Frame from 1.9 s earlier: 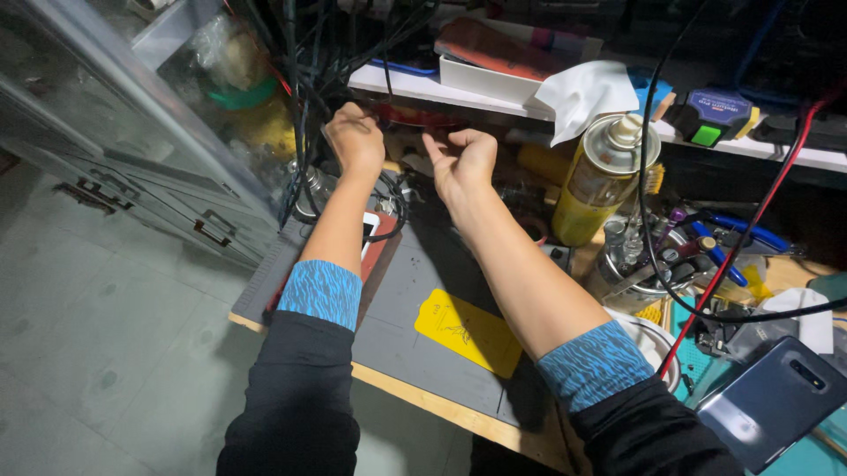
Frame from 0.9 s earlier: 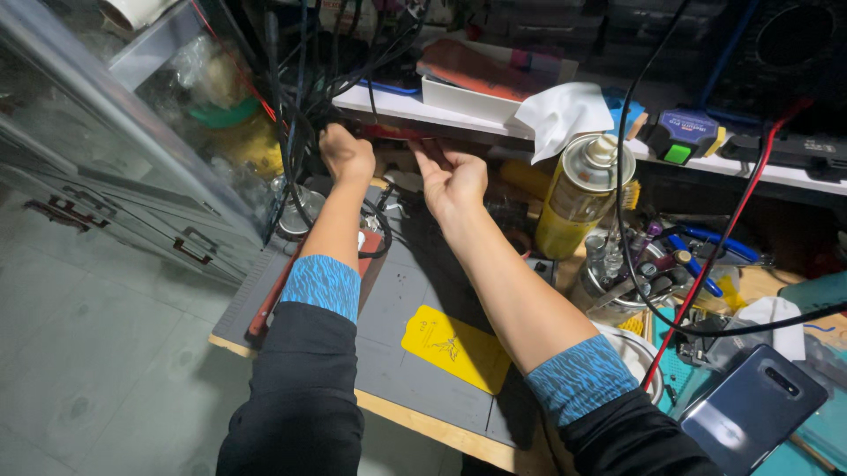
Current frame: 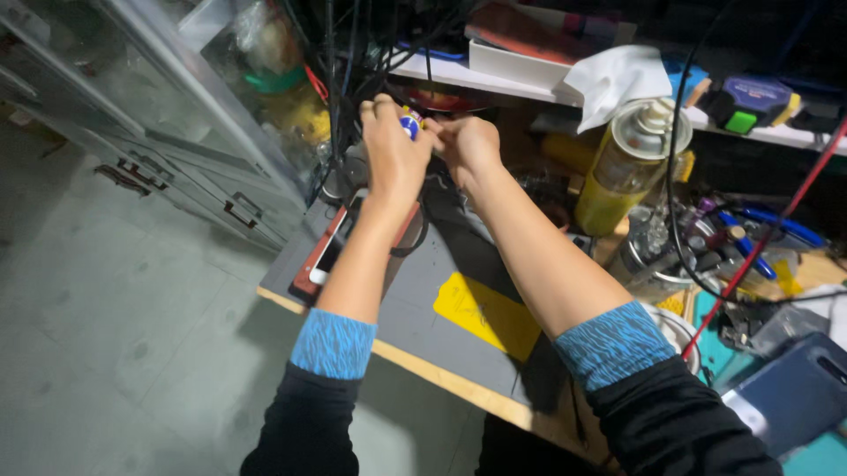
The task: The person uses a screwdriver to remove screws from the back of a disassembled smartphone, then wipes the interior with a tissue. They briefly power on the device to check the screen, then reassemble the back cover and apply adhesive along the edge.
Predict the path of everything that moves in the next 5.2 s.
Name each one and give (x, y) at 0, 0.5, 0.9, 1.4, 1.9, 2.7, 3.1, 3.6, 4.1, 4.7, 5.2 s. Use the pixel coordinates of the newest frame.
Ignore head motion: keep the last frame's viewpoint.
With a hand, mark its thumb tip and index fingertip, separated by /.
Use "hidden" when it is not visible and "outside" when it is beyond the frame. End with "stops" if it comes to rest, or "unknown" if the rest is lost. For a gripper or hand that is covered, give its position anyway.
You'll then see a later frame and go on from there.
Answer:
yellow and white glue tube: (410, 128) (475, 203) (708, 335) outside outside outside outside outside outside outside outside
small white glue cap: hidden (494, 161) (776, 217) outside outside outside outside outside outside outside outside
left hand: (420, 126)/(402, 112) (513, 201)/(482, 175) (725, 331)/(730, 286) outside outside outside (838, 425)/(838, 408) (830, 437)/(827, 422) (826, 413)/(827, 390) (834, 387)/(830, 363) (835, 395)/(839, 372)
right hand: (439, 113)/(429, 104) (472, 217)/(480, 208) (682, 375)/(670, 326) outside outside outside outside (840, 442)/(842, 423) outside/(844, 393) outside outside

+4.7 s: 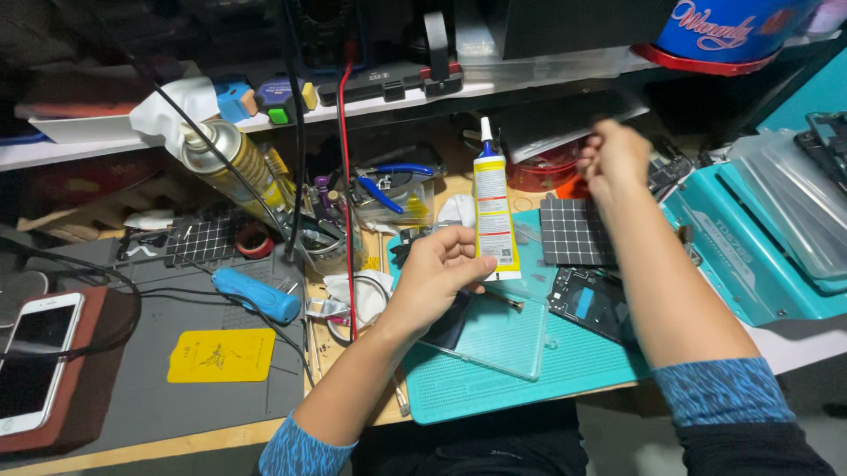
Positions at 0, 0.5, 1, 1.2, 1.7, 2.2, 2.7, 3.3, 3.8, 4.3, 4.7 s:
yellow and white glue tube: (494, 216) (501, 219) (498, 207) (507, 209) (501, 242) (485, 308) (477, 274) (455, 224) (459, 203) (501, 179) (550, 169)
small white glue cap: (486, 128) (498, 135) (483, 121) (499, 125) (533, 180) hidden hidden hidden hidden hidden hidden
bubble wrap packet: (572, 122) (642, 191) (630, 205) stops
left hand: (491, 261)/(491, 245) (497, 265)/(499, 248) (500, 255)/(497, 239) (506, 260)/(502, 242) (508, 275)/(501, 241) (515, 315)/(508, 321) (502, 296)/(494, 270) (451, 192)/(460, 193) (471, 186)/(467, 186) (493, 180)/(492, 172) (487, 305)/(443, 236)
right hand: (595, 118)/(601, 127) (676, 154)/(681, 132) (544, 240)/(536, 229) (519, 263)/(520, 273) (538, 191)/(532, 192) (584, 136)/(579, 148) (516, 245)/(531, 236) (508, 278)/(489, 232) (496, 243)/(494, 245) (553, 194)/(517, 184) (593, 181)/(566, 173)

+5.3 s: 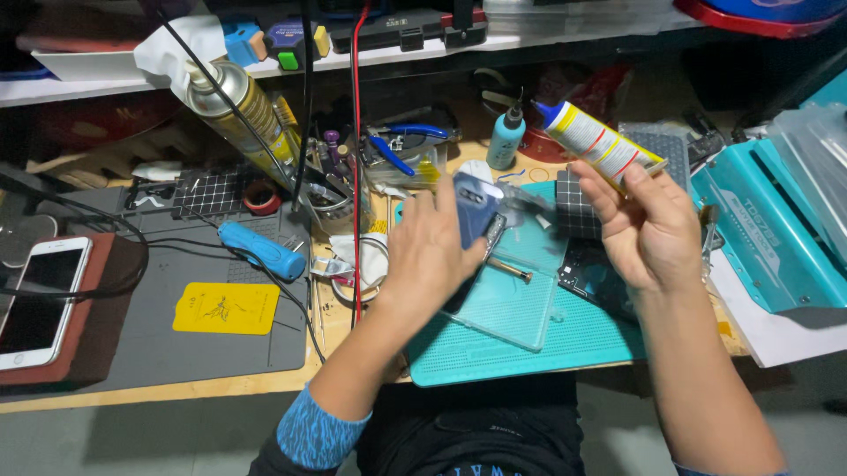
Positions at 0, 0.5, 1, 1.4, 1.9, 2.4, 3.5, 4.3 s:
yellow and white glue tube: (600, 144) (622, 139) (580, 153) (548, 160) (585, 165) (536, 191) (523, 195) (522, 197)
dark blue phone back cover: (472, 218) (561, 198) (543, 230) stops
black smartphone with exposed internals: (487, 245) (487, 245) (487, 245) (474, 225) (455, 166) (379, 106) (350, 129) (346, 127)
left hand: (482, 248)/(443, 174) (579, 245)/(558, 184) (497, 258)/(448, 193) (489, 273)/(448, 202) (485, 191)/(469, 173) (384, 160)/(452, 159) (419, 177)/(484, 189) (419, 178)/(475, 160)
right hand: (636, 165)/(611, 145) (662, 158)/(640, 142) (622, 163)/(594, 154) (586, 170)/(559, 164) (610, 182)/(589, 147) (553, 210)/(554, 177) (546, 209)/(550, 179) (548, 206)/(544, 180)

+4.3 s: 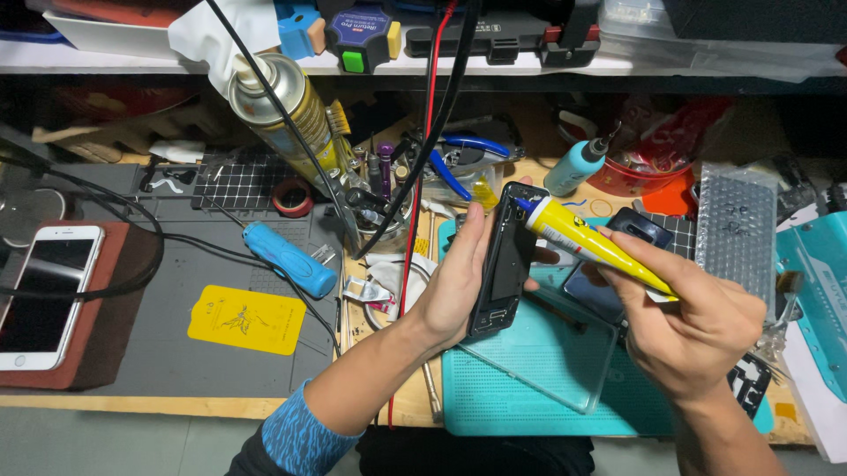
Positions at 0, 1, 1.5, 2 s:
yellow and white glue tube: (590, 243) (632, 228) (631, 233) (631, 235)
left hand: (473, 204)/(535, 187) (476, 200)/(543, 219) (513, 238)/(533, 216) (511, 242)/(525, 227)
right hand: (620, 258)/(622, 231) (643, 247)/(652, 218) stops

